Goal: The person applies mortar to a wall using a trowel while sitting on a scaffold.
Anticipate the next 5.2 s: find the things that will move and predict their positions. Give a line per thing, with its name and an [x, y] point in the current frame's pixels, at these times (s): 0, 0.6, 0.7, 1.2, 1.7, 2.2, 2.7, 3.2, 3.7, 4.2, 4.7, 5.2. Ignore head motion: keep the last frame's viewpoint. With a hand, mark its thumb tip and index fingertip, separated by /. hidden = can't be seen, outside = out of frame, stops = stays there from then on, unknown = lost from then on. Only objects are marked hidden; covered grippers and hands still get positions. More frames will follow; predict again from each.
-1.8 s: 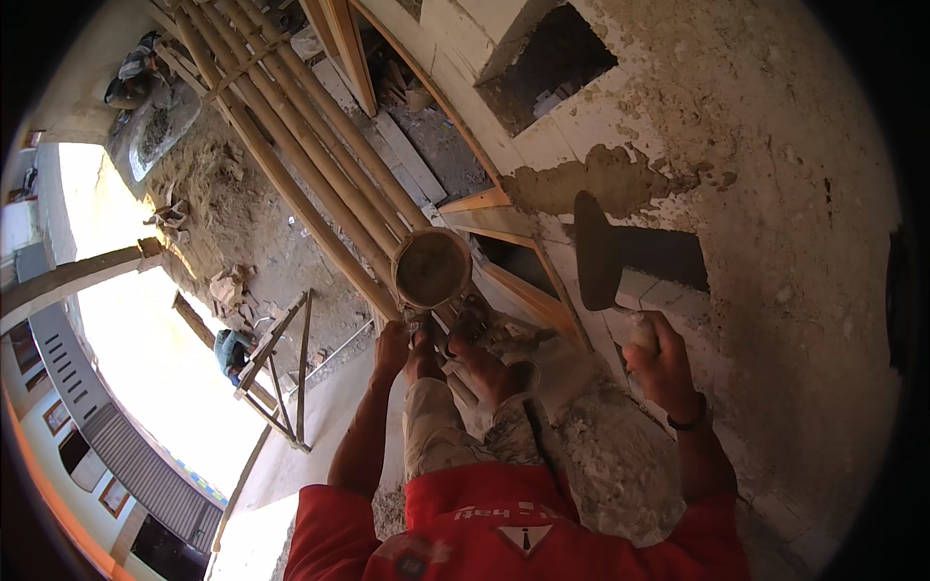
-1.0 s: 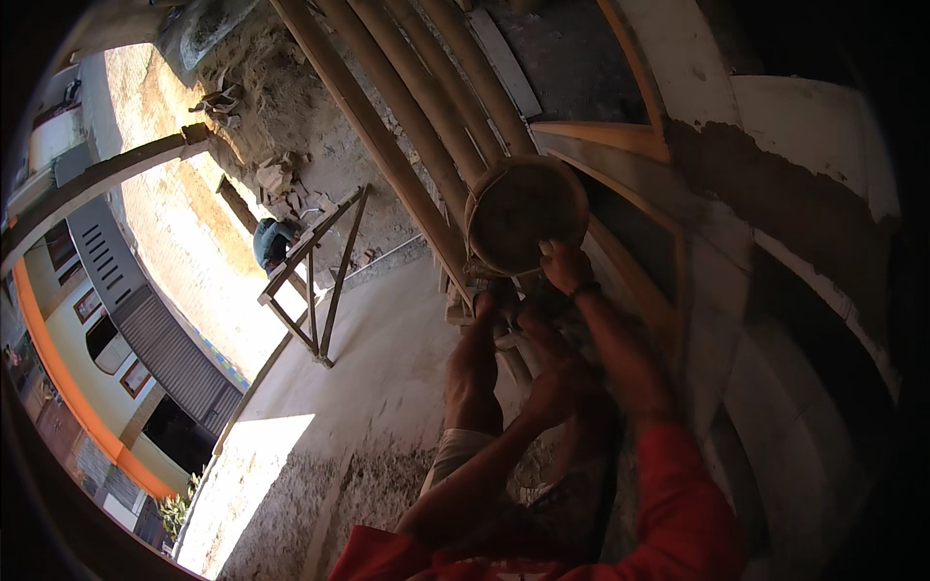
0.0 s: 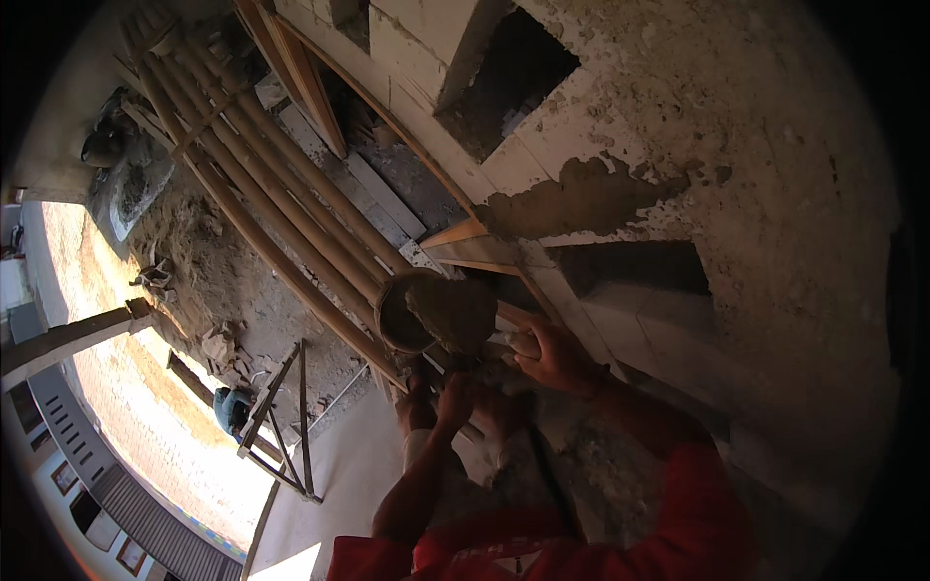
metal trowel with wooden handle: [458, 317] [813, 225] [859, 224] [459, 335] [418, 310] [426, 309] [510, 343] [862, 224] [480, 348] [419, 317] [419, 319] [464, 321]
left hand: [471, 387]/[467, 374] [401, 386]/[393, 375] [399, 389]/[393, 378] [482, 408]/[482, 399] [480, 405]/[477, 396] [475, 403]/[473, 393] [468, 383]/[464, 368] [403, 382]/[398, 371] [463, 397]/[461, 387] [471, 396]/[471, 388] [475, 395]/[476, 385] [462, 389]/[459, 377]
right hand: [517, 357]/[523, 330] [811, 340]/[806, 299] [842, 361]/[838, 321] [489, 353]/[491, 340] [440, 321]/[440, 310] [451, 331]/[454, 321] [600, 411]/[607, 362] [856, 364]/[845, 321] [526, 376]/[525, 356] [448, 325]/[449, 320] [450, 338]/[448, 324] [526, 369]/[532, 338]

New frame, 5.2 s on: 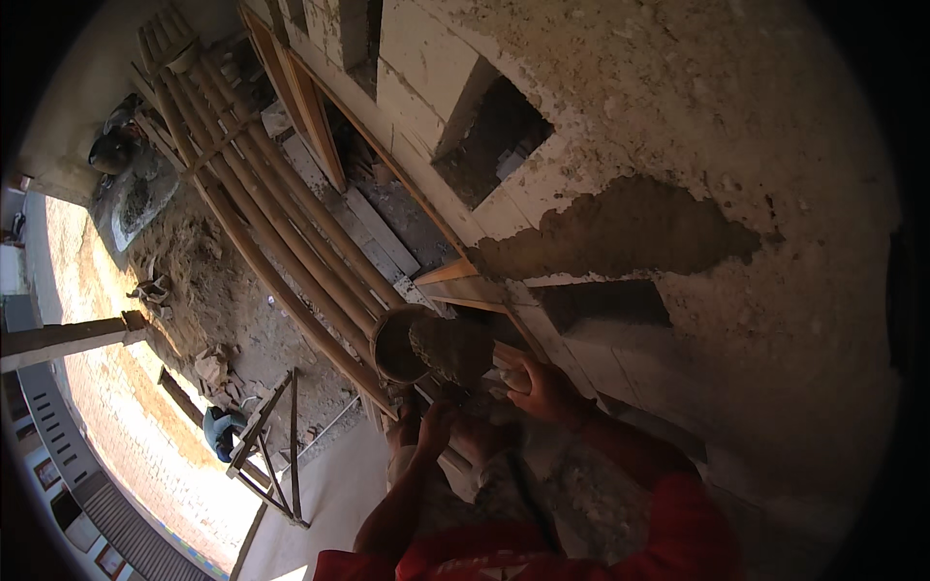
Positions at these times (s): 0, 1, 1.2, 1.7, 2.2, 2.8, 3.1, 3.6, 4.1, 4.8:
metal trowel with wooden handle: [458, 350] [661, 356] [507, 367] [450, 339] [420, 343] [427, 346] [504, 329] [677, 545] [779, 329] [451, 352]
left hand: [452, 415]/[451, 404] [448, 408]/[445, 400] [457, 410]/[456, 403] [448, 404]/[441, 388] [455, 401]/[453, 394] [370, 451]/[363, 443] [380, 415]/[374, 404] [353, 403]/[349, 392] [352, 432]/[349, 425] [456, 435]/[457, 425]
right hand: [511, 394]/[517, 367] [697, 435]/[696, 397] [544, 414]/[546, 394] [466, 364]/[466, 350] [431, 354]/[432, 343] [460, 377]/[462, 361] [561, 395]/[573, 357] [781, 546]/[779, 491] [797, 434]/[792, 385] [471, 363]/[472, 354]

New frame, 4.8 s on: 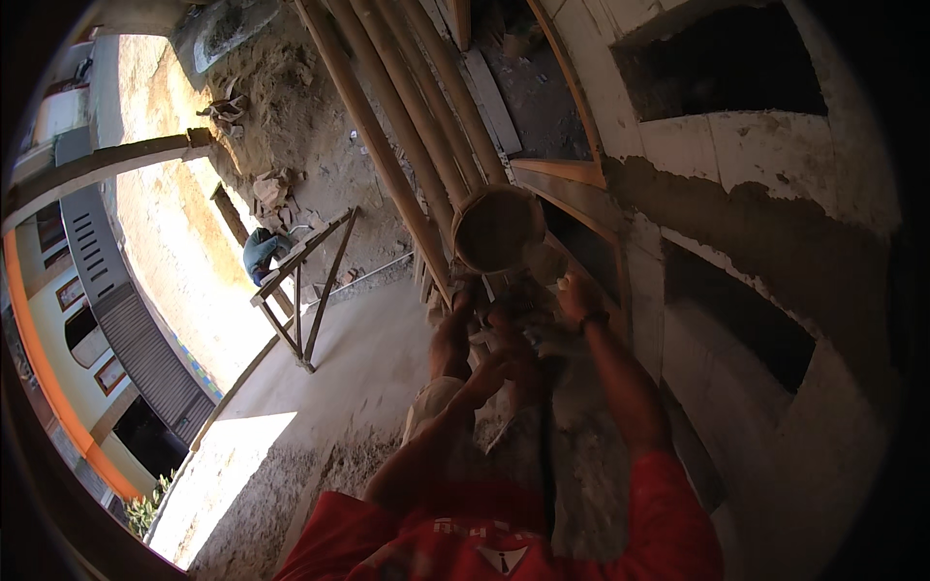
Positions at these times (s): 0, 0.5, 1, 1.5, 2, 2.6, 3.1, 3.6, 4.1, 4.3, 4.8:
metal trowel with wooden handle: [545, 264] [507, 241] [510, 238] [638, 288] hidden hidden [851, 359] hidden [654, 576] hidden [688, 391]
left hand: [514, 362]/[518, 350] [527, 368]/[532, 353] [530, 364]/[534, 348] [516, 339]/[521, 321] [467, 306]/[470, 282] [415, 308]/[414, 289] [389, 327]/[386, 309] [407, 320]/[405, 303] [390, 324]/[389, 306] [382, 334]/[382, 317] [408, 323]/[407, 304]
right hand: [562, 288]/[566, 277] [520, 256]/[524, 247] [525, 266]/[529, 257] [657, 382]/[684, 353] unknown

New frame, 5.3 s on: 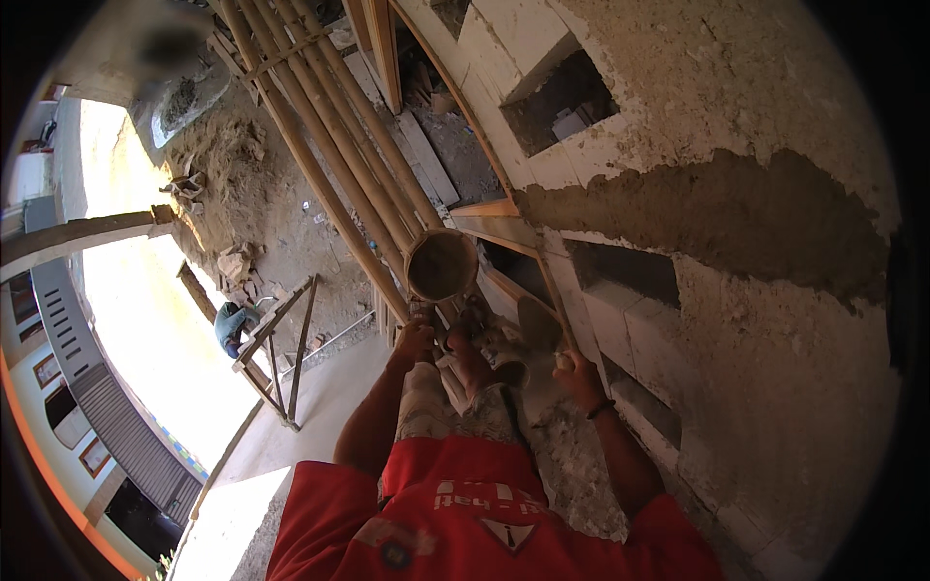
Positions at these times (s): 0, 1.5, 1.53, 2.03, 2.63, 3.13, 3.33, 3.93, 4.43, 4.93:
metal trowel with wooden handle: [541, 327] [448, 265] [451, 262] [580, 284] [887, 332] [718, 269] [553, 271] [536, 355] [534, 360] [493, 285]
left hand: [433, 338]/[435, 328] [484, 340]/[487, 335] [481, 341]/[484, 336] [449, 330]/[453, 312] [415, 315]/[413, 304] [435, 323]/[434, 315] [459, 344]/[464, 335] [463, 301]/[466, 298] [451, 291]/[445, 289] [432, 301]/[432, 299]
right hand: [556, 371]/[564, 353] [474, 282]/[475, 274] [473, 284]/[475, 275] [614, 360]/[633, 328] unknown

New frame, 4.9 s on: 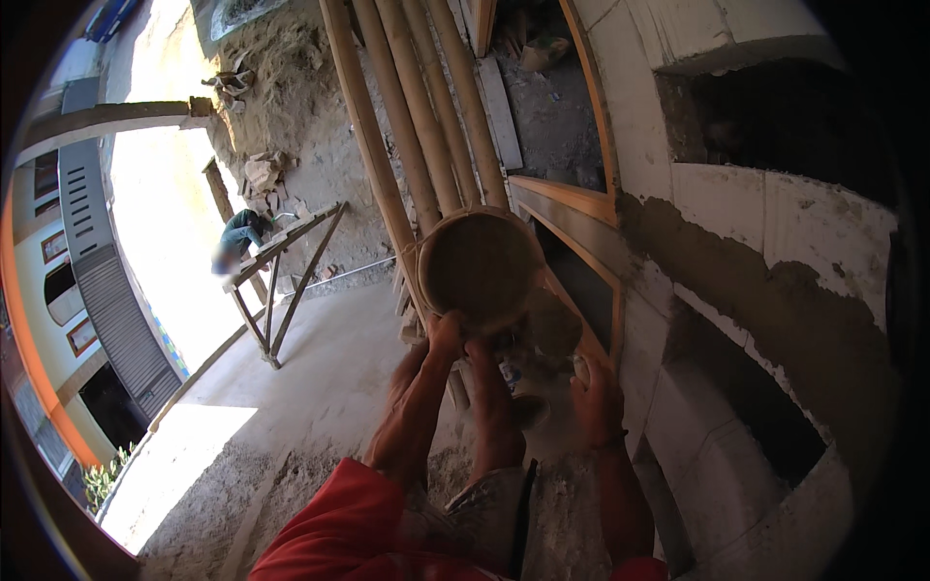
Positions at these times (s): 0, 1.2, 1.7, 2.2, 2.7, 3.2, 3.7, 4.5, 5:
metal trowel with wooden handle: [555, 327] outside hidden hidden outside outside hidden hidden outside
round mortar bucket: [478, 270] [517, 391] [449, 382] [515, 451] [635, 541] [640, 561] [588, 494] [555, 472] outside
left hand: [461, 310]/[462, 306] [418, 444]/[425, 444] [368, 449]/[365, 405] [392, 511]/[381, 495] outside/[502, 577] outside [470, 551]/[476, 517] [440, 521]/[436, 488] outside
right hand: [577, 377]/[587, 354] outside unknown

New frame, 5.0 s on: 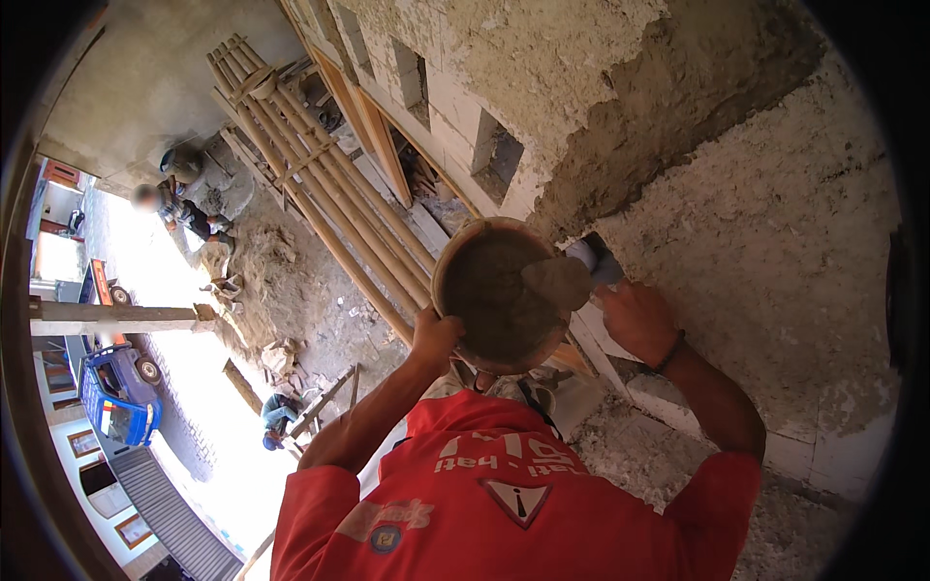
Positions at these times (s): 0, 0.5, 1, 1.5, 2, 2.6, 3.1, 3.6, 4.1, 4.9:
metal trowel with wooden handle: [559, 283] [511, 308] [591, 220] hidden [757, 137] [550, 273] [507, 315] [588, 226] hidden [580, 278]
round mortar bucket: [501, 295] [501, 305] [479, 301] [472, 300] [468, 304] [489, 295] [503, 303] [488, 298] [471, 298] [500, 301]
left hand: [460, 319]/[463, 315] [461, 328]/[463, 318] [441, 327]/[440, 318] [434, 327]/[429, 317] [439, 329]/[430, 320] [450, 320]/[452, 314] [461, 321]/[463, 310] [448, 321]/[448, 312] [440, 324]/[437, 315] [459, 325]/[460, 314]
right hand: [605, 312]/[603, 297] [561, 346]/[563, 322] [681, 307]/[691, 262] unknown

